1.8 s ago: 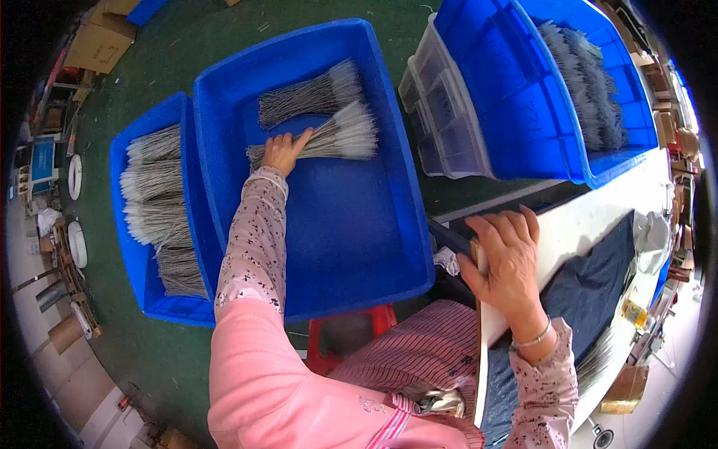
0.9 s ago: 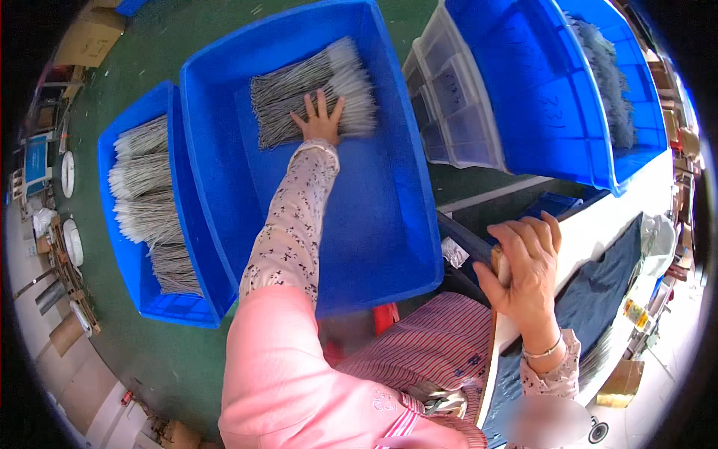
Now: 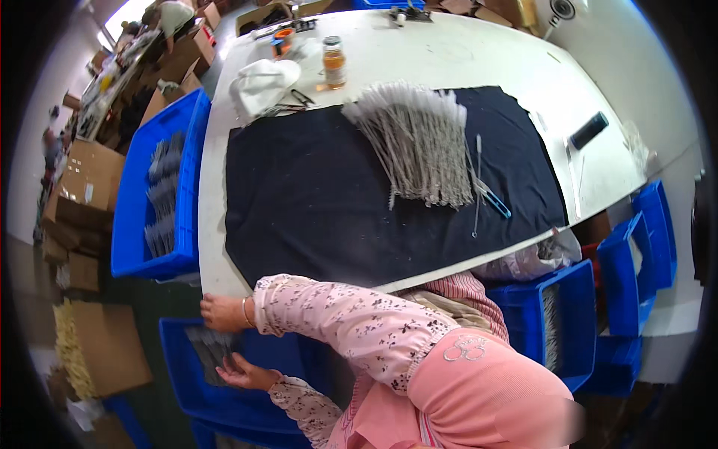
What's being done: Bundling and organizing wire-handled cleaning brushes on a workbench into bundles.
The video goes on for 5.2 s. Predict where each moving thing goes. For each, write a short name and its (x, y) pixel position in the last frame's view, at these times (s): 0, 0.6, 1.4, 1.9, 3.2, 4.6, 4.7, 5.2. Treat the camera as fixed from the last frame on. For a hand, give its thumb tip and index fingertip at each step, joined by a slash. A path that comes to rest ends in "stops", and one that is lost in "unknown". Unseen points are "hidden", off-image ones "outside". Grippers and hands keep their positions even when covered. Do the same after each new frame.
bundle of white-bristled wire brushes: (387, 144) (387, 144) (387, 144) (382, 136) (374, 141) (391, 101) (373, 99) (327, 185)
left hand: (232, 354)/(216, 364) (289, 207)/(281, 196) (396, 131)/(393, 136) (391, 142)/(389, 142) (392, 160)/(344, 147) (407, 98)/(404, 96) (391, 92)/(386, 90) (341, 175)/(314, 151)
right hand: (217, 327)/(213, 320) (401, 172)/(402, 149) (428, 170)/(428, 152) (429, 168)/(426, 147) (432, 144)/(452, 130) (403, 139)/(415, 105) (399, 148)/(414, 104) (428, 157)/(407, 141)

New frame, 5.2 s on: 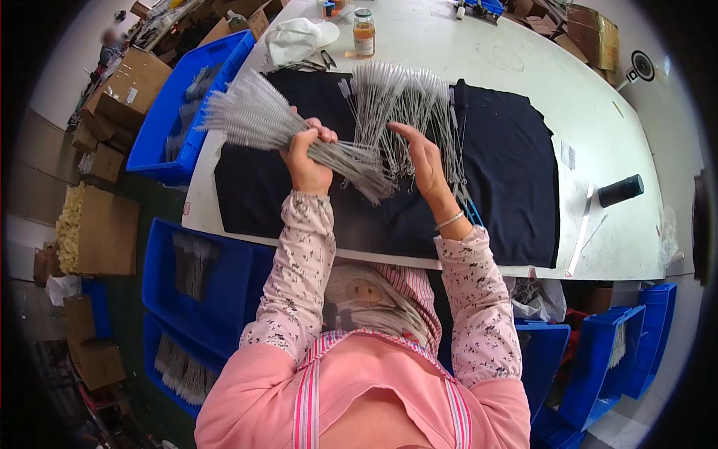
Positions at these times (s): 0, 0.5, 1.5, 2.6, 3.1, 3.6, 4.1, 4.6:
bundle of white-bristled wire brushes: (297, 137) (242, 177) (251, 177) (233, 185) (238, 183) (230, 187) (211, 182) (228, 168)
left hand: (311, 132)/(298, 106) (209, 177)/(205, 143) (213, 173)/(219, 174) (208, 174)/(214, 175) (215, 176)/(221, 179) (199, 192)/(206, 193) (177, 201)/(186, 191) (189, 189)/(196, 177)
right hand: (404, 141)/(399, 123) (380, 148)/(363, 160) (402, 153)/(400, 149) (484, 134)/(476, 131) (489, 121)/(480, 127) (547, 141)/(537, 141) (368, 183)/(368, 152) (308, 170)/(294, 153)

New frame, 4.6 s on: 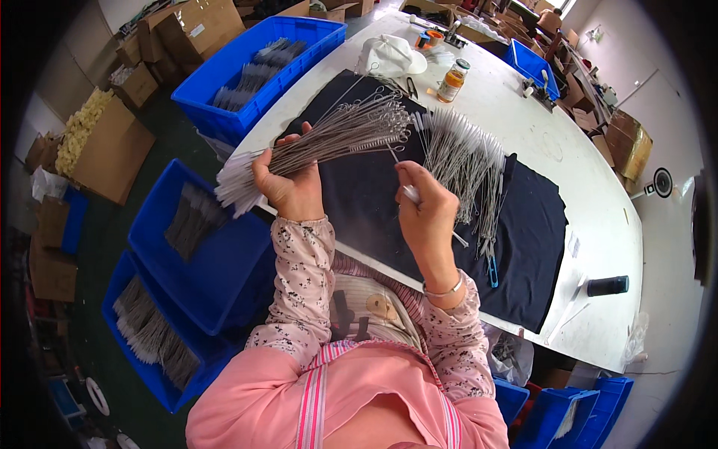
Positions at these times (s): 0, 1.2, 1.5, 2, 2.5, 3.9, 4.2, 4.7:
bundle of white-bristled wire brushes: (312, 146) (349, 134) (320, 147) (384, 206) (355, 214) (324, 213) (341, 224) (335, 201)
left hand: (264, 147)/(274, 139) (304, 130)/(309, 129) (275, 131)/(279, 136) (388, 193)/(403, 189) (365, 199)/(375, 190) (336, 216)/(337, 199) (352, 229)/(356, 217) (348, 193)/(365, 190)
right hand: (404, 186)/(402, 166) (419, 146)/(418, 144) (575, 170)/(574, 181) (429, 123)/(440, 136) (401, 149)/(396, 162) (492, 84)/(485, 95) (420, 91)/(409, 105) (351, 132)/(342, 138)

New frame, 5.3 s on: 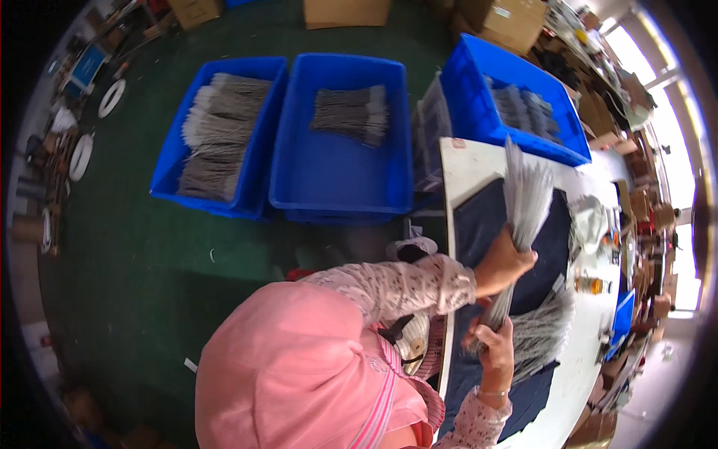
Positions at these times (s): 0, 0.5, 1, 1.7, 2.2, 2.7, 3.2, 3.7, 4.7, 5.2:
bundle of white-bristled wire brushes: (516, 241) (519, 297) (513, 325) (585, 311) (600, 349) (550, 353) (508, 343) (502, 337) (497, 330) (509, 342)
left hand: (533, 253)/(524, 229) (541, 309)/(543, 289) (512, 350)/(526, 352) (561, 294)/(571, 282) (576, 288)/(580, 280) (441, 347)/(446, 351) (434, 338)/(451, 309) (438, 313)/(442, 315) (432, 312)/(434, 308) (430, 340)/(435, 336)
right hand: (488, 325)/(480, 301) (505, 333)/(478, 330) (511, 357)/(510, 363) (602, 251)/(601, 240) (619, 248)/(600, 236) (510, 303)/(495, 293) (448, 312)/(447, 305) (461, 319)/(457, 313) (465, 318)/(459, 308) (459, 316)/(456, 301)

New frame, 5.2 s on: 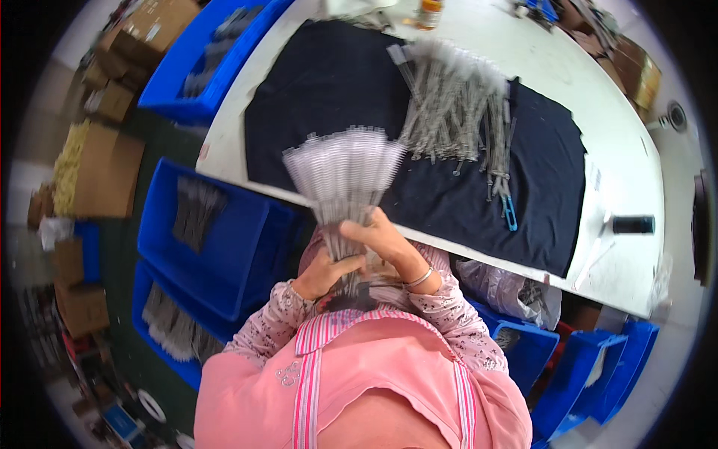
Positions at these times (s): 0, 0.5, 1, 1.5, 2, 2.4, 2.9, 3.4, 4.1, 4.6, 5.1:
bundle of white-bristled wire brushes: (344, 208) (292, 88) (302, 86) stops
bundle of white-bristled wire brushes: hidden (424, 94) (424, 94) (425, 91) (435, 95) (417, 85) (416, 90) (411, 71) (386, 177) (365, 112) (387, 102)
left hand: (365, 259)/(368, 247) (308, 104)/(275, 100) (409, 103)/(369, 90) (411, 112)/(428, 105) (441, 98)/(441, 96) (426, 88)/(426, 88) (425, 97)/(425, 96) (431, 69)/(427, 71) (399, 191)/(387, 188) (406, 128)/(385, 78) (421, 87)/(394, 54)
right hand: (339, 224)/(331, 214) (443, 112)/(463, 102) (448, 120)/(458, 107) (456, 121)/(457, 111) (444, 120)/(437, 111) (454, 120)/(448, 105) (466, 127)/(462, 127) (425, 120)/(425, 101) (399, 159)/(388, 134) (362, 148)/(373, 130) (439, 70)/(447, 47)

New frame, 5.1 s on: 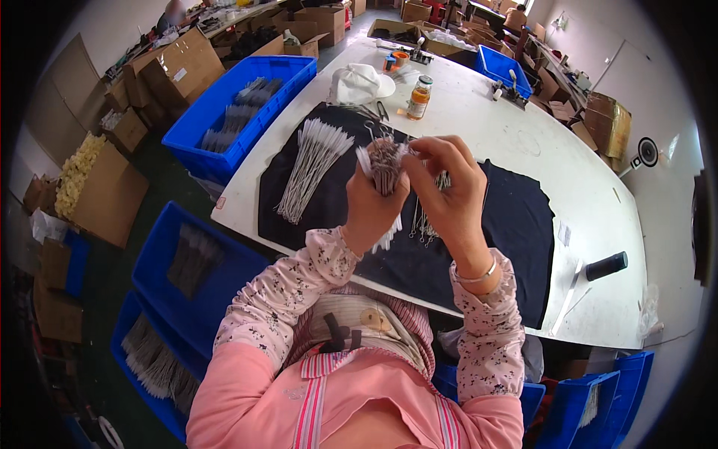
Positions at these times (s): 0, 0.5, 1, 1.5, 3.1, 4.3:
bundle of white-bristled wire brushes: (383, 182) (406, 184) (404, 177) (409, 177) (377, 195) (375, 206)
left hand: (407, 172)/(389, 147) (417, 182)/(395, 140) (414, 181)/(392, 135) (416, 179)/(392, 133) (392, 177)/(392, 161) (403, 171)/(397, 154)
right hand: (417, 160)/(423, 145) (528, 24)/(516, 20) outside unknown

